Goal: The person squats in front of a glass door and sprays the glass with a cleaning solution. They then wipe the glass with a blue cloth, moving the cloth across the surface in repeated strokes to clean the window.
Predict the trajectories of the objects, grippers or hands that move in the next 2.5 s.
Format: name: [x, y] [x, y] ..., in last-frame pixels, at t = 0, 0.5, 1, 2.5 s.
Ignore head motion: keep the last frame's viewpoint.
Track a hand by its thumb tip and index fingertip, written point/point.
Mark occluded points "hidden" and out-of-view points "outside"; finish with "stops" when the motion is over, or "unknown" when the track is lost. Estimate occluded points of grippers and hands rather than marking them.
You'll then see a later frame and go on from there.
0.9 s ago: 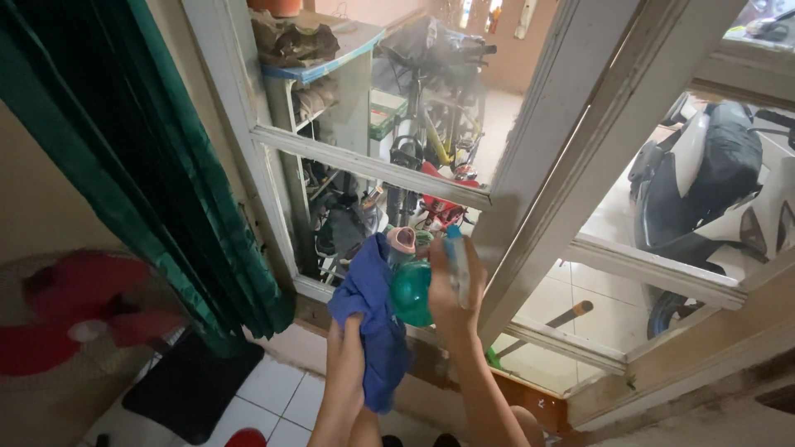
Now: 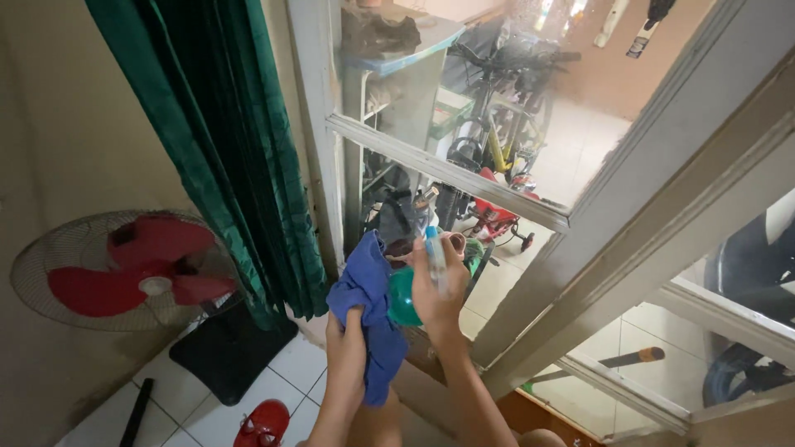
blue cloth: [369, 310] [434, 333] [482, 283] [574, 204]
green spray bottle: [415, 289] [488, 316] [554, 273] [681, 199]
left hand: [354, 297]/[349, 284] [421, 323]/[412, 303] [470, 282]/[460, 248] [602, 203]/[509, 167]
right hand: [419, 244]/[411, 251] [492, 271]/[482, 271] [572, 213]/[551, 227] [753, 90]/[721, 122]

